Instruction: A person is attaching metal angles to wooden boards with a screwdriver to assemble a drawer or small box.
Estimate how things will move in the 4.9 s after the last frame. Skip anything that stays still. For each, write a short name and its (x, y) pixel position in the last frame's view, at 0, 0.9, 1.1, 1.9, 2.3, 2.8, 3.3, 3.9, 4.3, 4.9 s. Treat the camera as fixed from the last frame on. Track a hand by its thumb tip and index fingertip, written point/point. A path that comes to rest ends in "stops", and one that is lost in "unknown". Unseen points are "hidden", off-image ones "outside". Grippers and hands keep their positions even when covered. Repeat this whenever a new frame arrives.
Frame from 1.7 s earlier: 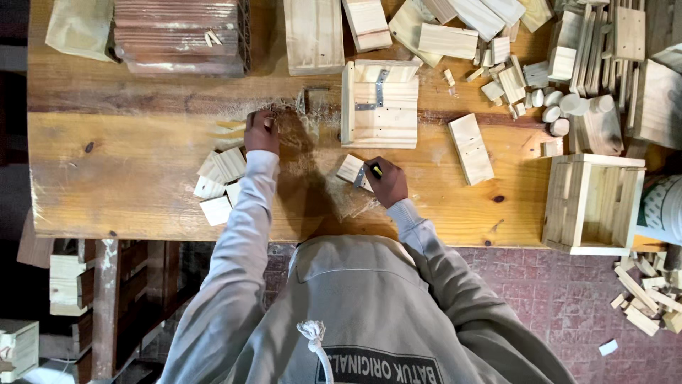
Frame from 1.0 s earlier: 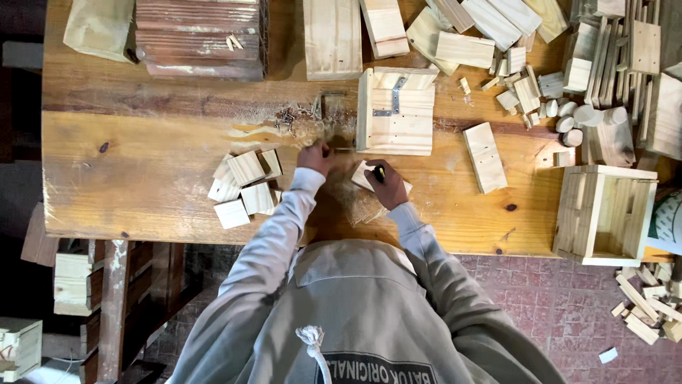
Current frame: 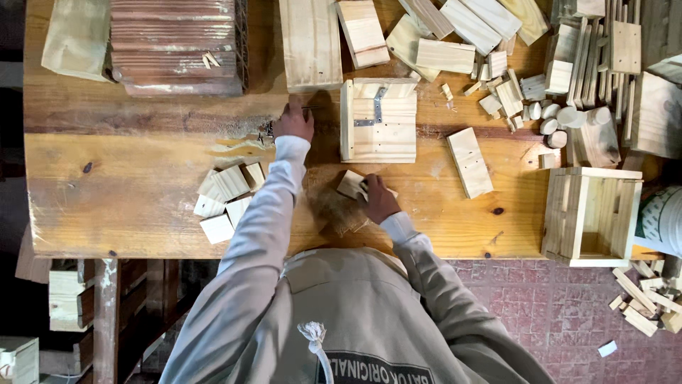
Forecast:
black and yellow screwdriver: (364, 190) (358, 221) (358, 221) (358, 221) (358, 221) (358, 221) (358, 221) (345, 216) (388, 184) (386, 171)
small pine board: (361, 188) (373, 187) (419, 177) (481, 162) (476, 165) stops
small pine board: (346, 121) (346, 121) (346, 121) (346, 121) (342, 123) (353, 165) (368, 184) (370, 183) (367, 185) (369, 189)
metal angle bracket: (362, 123) (362, 123) (362, 123) (362, 123) (358, 125) (354, 165) (366, 183) stops
left hand: (308, 113)/(298, 104) (358, 188)/(358, 185) (376, 193)/(376, 192) (368, 163)/(347, 168) (344, 139)/(339, 145) (364, 189)/(356, 192) (345, 189)/(339, 168) (336, 182)/(335, 173) (348, 174)/(353, 174) (377, 171)/(378, 164)
right hand: (357, 196)/(364, 183) (372, 206)/(380, 182) (412, 195)/(430, 173) (439, 172)/(456, 157) (371, 201)/(371, 193) (381, 179)/(380, 171) (395, 176)/(390, 170) (351, 223)/(349, 210) (381, 191)/(387, 168) (378, 172)/(383, 159)

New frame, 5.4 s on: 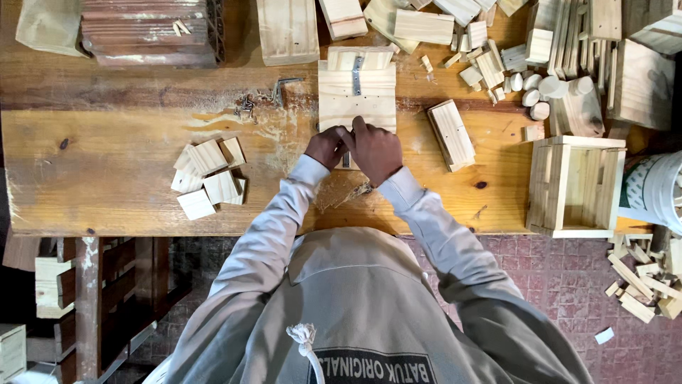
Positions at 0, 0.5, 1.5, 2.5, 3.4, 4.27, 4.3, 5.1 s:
left hand: (347, 143)/(345, 142) (344, 142)/(340, 141) (357, 148)/(349, 149) (346, 143)/(345, 137) (351, 154)/(349, 157) (350, 158)/(348, 157) (350, 158)/(348, 157) (356, 163)/(351, 159)
right hand: (342, 132)/(359, 134) (347, 141)/(339, 134) (361, 149)/(349, 135) (344, 139)/(355, 136) (349, 141)/(360, 137) (344, 146)/(362, 145) (343, 146)/(362, 147) (349, 164)/(356, 153)

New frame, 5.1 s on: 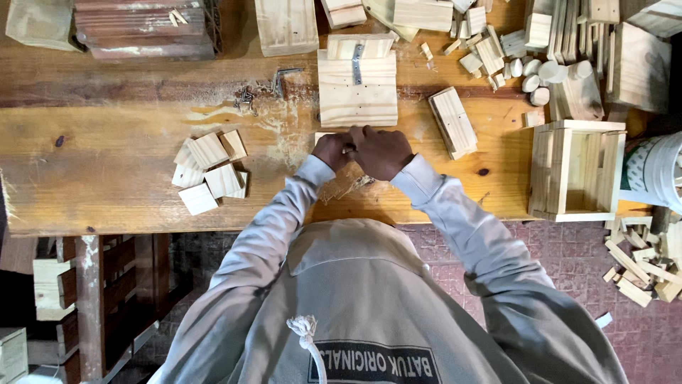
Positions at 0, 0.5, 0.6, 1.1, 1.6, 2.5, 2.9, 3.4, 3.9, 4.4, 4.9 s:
right hand: (353, 152)/(360, 142) (360, 149)/(362, 145) (362, 150)/(363, 146) (358, 148)/(365, 132) (346, 147)/(346, 139) (342, 146)/(352, 143) (357, 154)/(359, 149) (353, 158)/(363, 140) (361, 140)/(368, 135) (346, 151)/(357, 136) (361, 151)/(353, 142)

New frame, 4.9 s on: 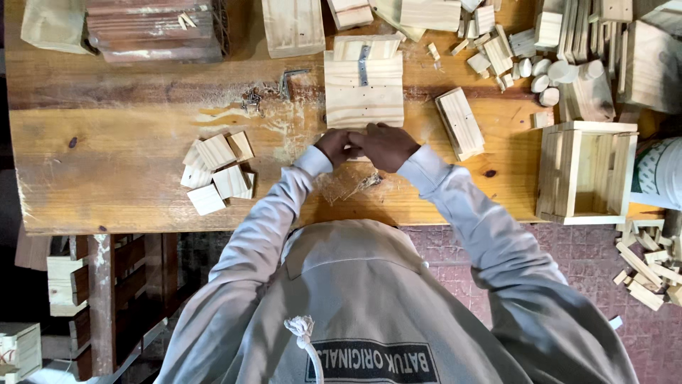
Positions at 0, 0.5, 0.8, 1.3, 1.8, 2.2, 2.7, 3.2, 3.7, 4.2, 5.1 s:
right hand: (366, 152)/(358, 143) (355, 140)/(372, 135) (352, 159)/(349, 147) (357, 143)/(376, 134) (363, 158)/(355, 141) (351, 140)/(364, 139) (352, 151)/(346, 140) (356, 151)/(357, 142) (352, 148)/(369, 128) (348, 154)/(354, 132) (362, 158)/(364, 139)

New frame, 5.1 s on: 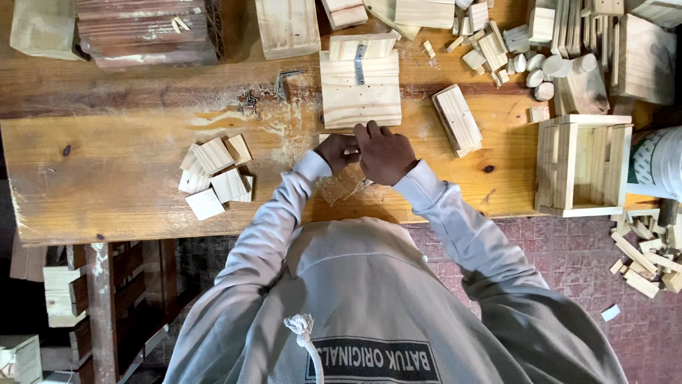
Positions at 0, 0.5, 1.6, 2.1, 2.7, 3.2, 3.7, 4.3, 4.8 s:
black and yellow screwdriver: hidden hidden (355, 152) (379, 121) (378, 151) (378, 153) (378, 154) (378, 154) (372, 153)
left hand: (361, 159)/(362, 154) (361, 158)/(360, 151) (369, 162)/(365, 144) (355, 154)/(344, 138) (349, 160)/(350, 149) (352, 144)/(345, 140) (351, 147)/(350, 140) (336, 136)/(329, 141) (262, 107)/(248, 101)
right hand: (362, 160)/(364, 141) (354, 158)/(358, 136) (363, 162)/(361, 136) (367, 126)/(371, 119) (369, 155)/(368, 135) (370, 155)/(369, 136) (370, 155)/(369, 135) (369, 154)/(367, 134) (361, 150)/(367, 136)

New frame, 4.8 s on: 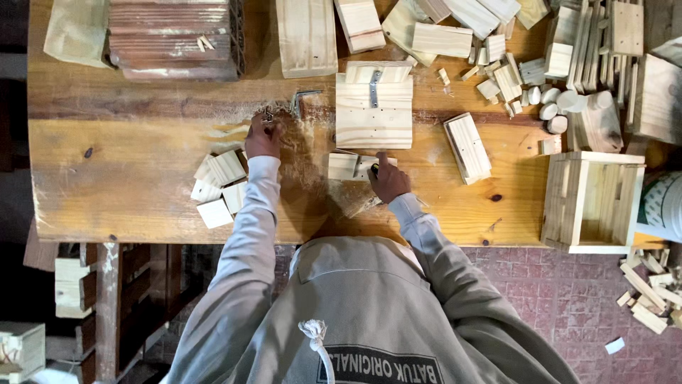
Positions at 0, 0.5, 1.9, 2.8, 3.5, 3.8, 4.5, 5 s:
black and yellow screwdriver: (380, 175) (365, 169) (364, 170) hidden (374, 194) stops
small pine board: (360, 167) (360, 168) (357, 166) (398, 169) (443, 150) (445, 146) (443, 151) (442, 154)
small pine board: (378, 73) (378, 73) (378, 73) (378, 73) (378, 73) (378, 73) (379, 69) (374, 127)
metal angle bracket: (357, 165) (337, 154) (301, 96) stops
metal angle bracket: (373, 89) (373, 89) (373, 89) (373, 89) (373, 89) (373, 89) (377, 90) (369, 130)
left hand: (276, 124)/(263, 118) (328, 162)/(332, 149) (332, 158)/(331, 146) (380, 177)/(386, 157) (386, 167)/(385, 160) (378, 165)/(378, 162) (366, 173)/(364, 175) (358, 148)/(342, 123)
right hand: (370, 172)/(377, 158) (346, 167)/(356, 159) (343, 172)/(339, 160) (391, 185)/(400, 156) (431, 169)/(447, 152) (431, 164)/(442, 154) (379, 74)/(373, 60) (376, 125)/(386, 125)

